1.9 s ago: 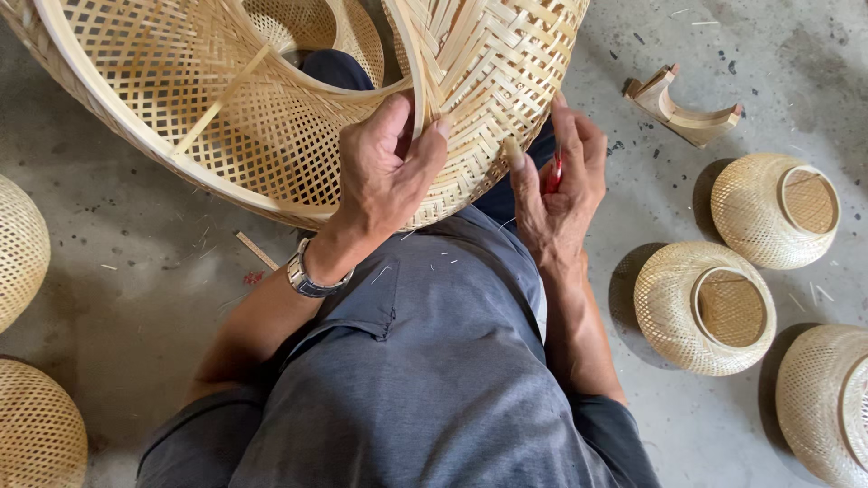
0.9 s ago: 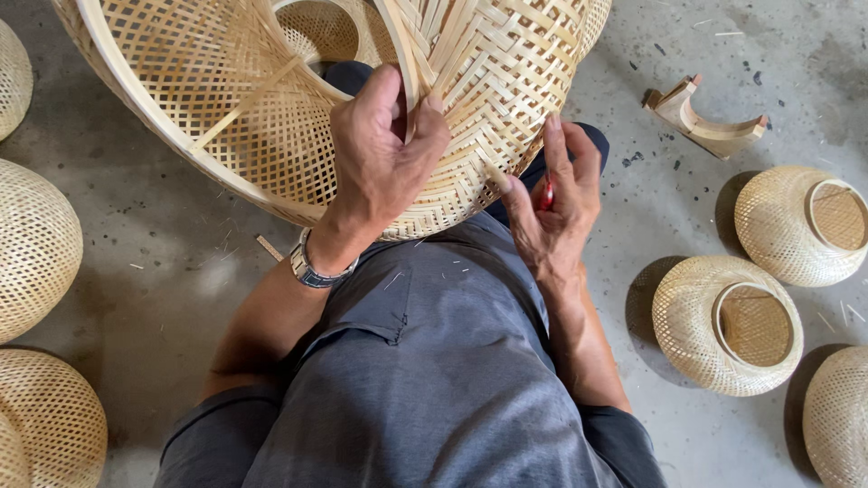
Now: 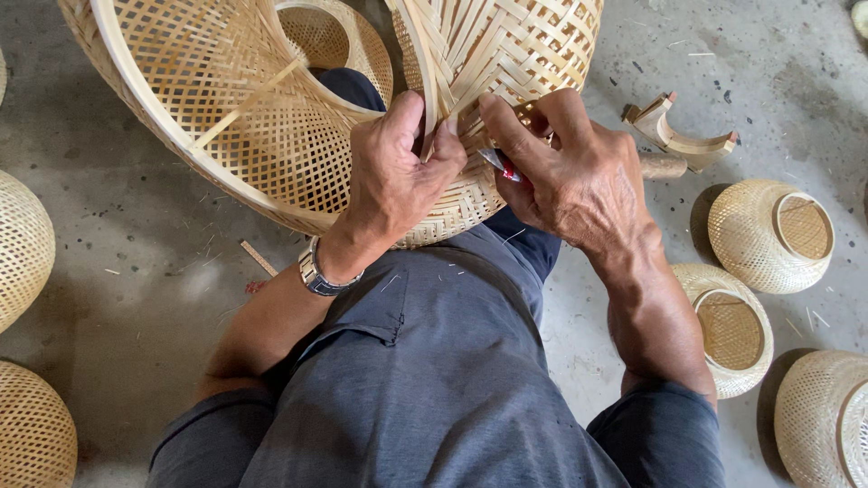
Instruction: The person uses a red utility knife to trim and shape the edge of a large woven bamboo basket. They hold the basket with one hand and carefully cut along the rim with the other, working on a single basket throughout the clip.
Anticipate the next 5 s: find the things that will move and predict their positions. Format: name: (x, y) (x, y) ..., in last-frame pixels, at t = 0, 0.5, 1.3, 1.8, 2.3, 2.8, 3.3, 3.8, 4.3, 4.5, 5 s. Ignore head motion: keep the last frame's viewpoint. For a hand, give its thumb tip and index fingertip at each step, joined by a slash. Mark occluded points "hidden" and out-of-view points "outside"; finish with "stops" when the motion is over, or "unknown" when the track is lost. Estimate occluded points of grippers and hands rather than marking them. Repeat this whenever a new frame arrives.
red utility knife with long handle: (513, 171) (509, 166) (573, 155) (545, 189) (536, 197) (535, 156) (504, 140) (498, 141) (492, 145) (491, 143) (500, 146)
left hand: (451, 124)/(439, 121) (461, 129)/(438, 136) (460, 94)/(455, 107) (467, 118)/(452, 126) (471, 129)/(466, 122) (471, 130)/(467, 120) (471, 129)/(471, 113) (467, 130)/(466, 120) (469, 131)/(473, 105) (469, 129)/(475, 100) (471, 132)/(473, 127)
right hand: (503, 173)/(491, 106) (508, 162)/(490, 111) (513, 158)/(595, 68) (489, 187)/(552, 117) (509, 199)/(533, 136) (518, 167)/(551, 107) (494, 167)/(517, 112) (486, 166)/(503, 111) (488, 179)/(500, 121) (492, 165)/(497, 116) (499, 176)/(513, 129)

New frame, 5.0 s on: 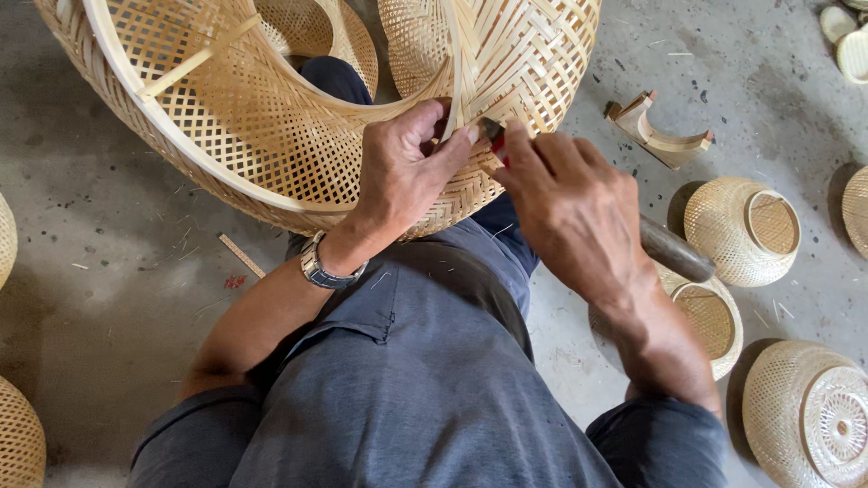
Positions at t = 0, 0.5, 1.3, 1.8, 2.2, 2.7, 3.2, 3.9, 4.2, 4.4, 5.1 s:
red utility knife with long handle: (500, 145) (529, 170) (526, 138) (517, 132) (509, 135) (556, 145) (492, 137) (619, 159) (587, 148) (510, 155) (605, 241)
left hand: (471, 130)/(473, 124) (469, 126)/(454, 146) (469, 138)/(471, 135) (475, 136)/(479, 113) (476, 137)/(480, 121) (464, 144)/(468, 123) (459, 146)/(478, 109) (464, 140)/(472, 123) (438, 131)/(466, 125) (422, 120)/(448, 127) (411, 114)/(461, 112)
right hand: (498, 175)/(514, 128) (491, 168)/(506, 121) (495, 150)/(500, 110) (489, 151)/(494, 111) (481, 153)/(488, 112) (549, 143)/(554, 86) (479, 153)/(494, 77) (636, 74)/(657, 41) (579, 148)/(613, 114) (491, 176)/(529, 110) (468, 155)/(477, 90)

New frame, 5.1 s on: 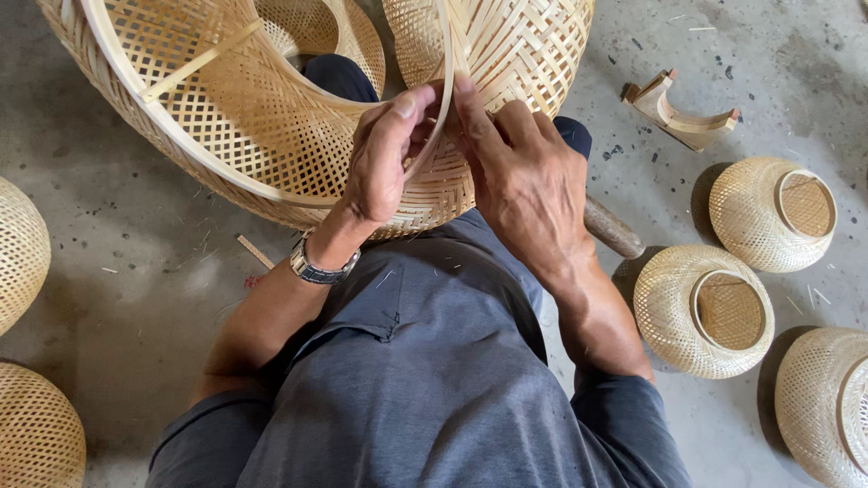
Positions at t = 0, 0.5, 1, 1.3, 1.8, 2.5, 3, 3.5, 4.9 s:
large curved woven bamboo basket: (312, 125) (308, 122) (322, 117) (320, 105) (307, 115) (302, 121) (303, 127) (282, 107) (278, 118)
red utility knife with long handle: (604, 224) (586, 241) (556, 161) (554, 130) (556, 133) (484, 156) (478, 152) (540, 156) (539, 151)
left hand: (398, 101)/(454, 97) (373, 82)/(457, 79) outside/(455, 6) outside (443, 69)/(439, 51) (438, 104)/(442, 47) (436, 102)/(442, 51) (416, 1)/outside (421, 97)/(406, 22)
right hand: (461, 141)/(463, 72) (475, 199)/(462, 163) (525, 148)/(553, 100) (508, 119)/(563, 58) (510, 124)/(562, 63) (472, 154)/(466, 82) (474, 153)/(458, 83) (485, 160)/(546, 80) (488, 136)/(541, 78)

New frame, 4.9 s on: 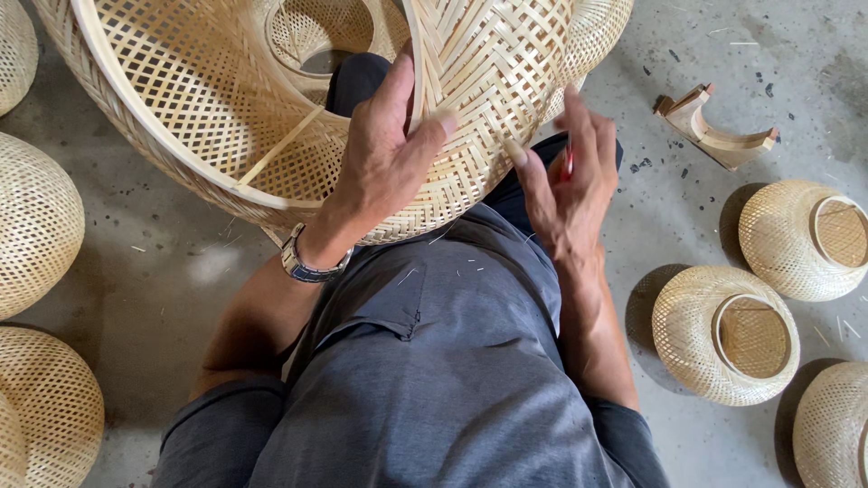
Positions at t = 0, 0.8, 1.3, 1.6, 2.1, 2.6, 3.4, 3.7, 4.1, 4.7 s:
red utility knife with long handle: (567, 168) (483, 205) (481, 200) (476, 194) (471, 194) (495, 194) (494, 189) (493, 187) (495, 189) (534, 179)
left hand: (448, 109)/(437, 32) (435, 123)/(433, 56) (426, 121)/(423, 44) (428, 123)/(429, 64) (427, 132)/(425, 43) (446, 143)/(435, 47) (448, 154)/(444, 58) (446, 152)/(443, 63) (445, 149)/(445, 60) (435, 110)/(424, 14)
right hand: (514, 150)/(574, 93) (461, 191)/(469, 135) (465, 191)/(465, 131) (461, 193)/(464, 125) (458, 198)/(458, 123) (473, 179)/(478, 128) (475, 178)/(474, 129) (480, 182)/(474, 128) (475, 178)/(472, 127) (485, 180)/(545, 109)

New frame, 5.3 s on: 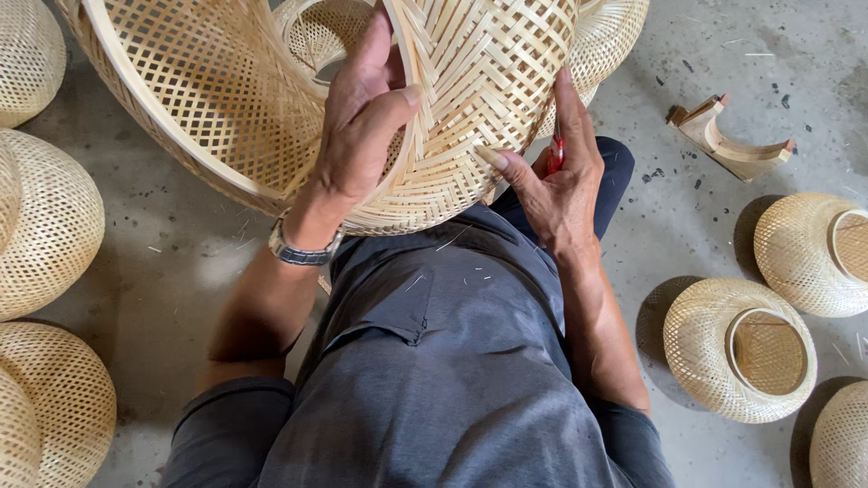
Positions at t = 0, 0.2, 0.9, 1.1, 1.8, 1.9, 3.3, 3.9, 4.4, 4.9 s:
large curved woven bamboo basket: (312, 119) (309, 120) (318, 117) (329, 113) (316, 118) (317, 117) (337, 126) (310, 141) stops
red utility knife with long handle: (556, 155) (556, 147) (582, 116) (586, 117) (591, 172) (587, 174) (533, 202) (515, 176) stops
left hand: (417, 97)/(424, 3) (422, 95)/(426, 13) (456, 75)/outside (456, 124)/(457, 32) (460, 124)/(454, 39) (463, 124)/(455, 35) (462, 139)/(468, 54) (478, 141)/(453, 70) (464, 141)/(436, 59) (465, 145)/(440, 67)
right hand: (488, 156)/(559, 67) (494, 150)/(561, 69) (535, 97)/(587, 38) (540, 94)/(588, 37) (605, 144)/(585, 124) (588, 162)/(584, 125) (516, 193)/(525, 138) (506, 176)/(509, 178) (505, 182)/(508, 183) (499, 178)/(504, 181)

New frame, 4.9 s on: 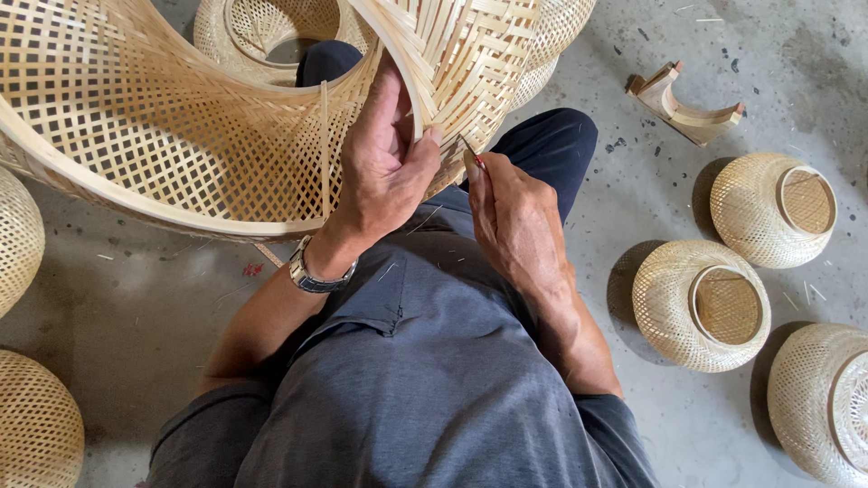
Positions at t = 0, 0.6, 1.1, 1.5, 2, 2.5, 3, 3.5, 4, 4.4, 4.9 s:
large curved woven bamboo basket: (269, 130) (272, 129) (269, 129) (269, 128) (274, 130) (275, 129) (271, 127) (272, 126) (265, 126) (265, 114) (286, 119)
red utility knife with long handle: (479, 163) (478, 161) (484, 160) (481, 171) (473, 156) (472, 151) (477, 138) (491, 136) (478, 143) (512, 162) (525, 189)
left hand: (432, 132)/(398, 49) (441, 131)/(412, 50) (437, 128)/(406, 50) (445, 134)/(414, 54) (446, 138)/(425, 57) (452, 137)/(427, 54) (455, 135)/(427, 53) (458, 129)/(438, 52) (437, 139)/(411, 54) (415, 124)/(403, 43) (424, 143)/(432, 129)
right hand: (469, 165)/(474, 167) (474, 167)/(486, 178) (475, 167)/(480, 176) (469, 171)/(476, 171) (467, 161)/(484, 176) (467, 162)/(476, 160) (471, 149)/(480, 144) (477, 131)/(474, 165) (474, 146)/(466, 169) (502, 159)/(501, 144) (515, 184)/(503, 177)

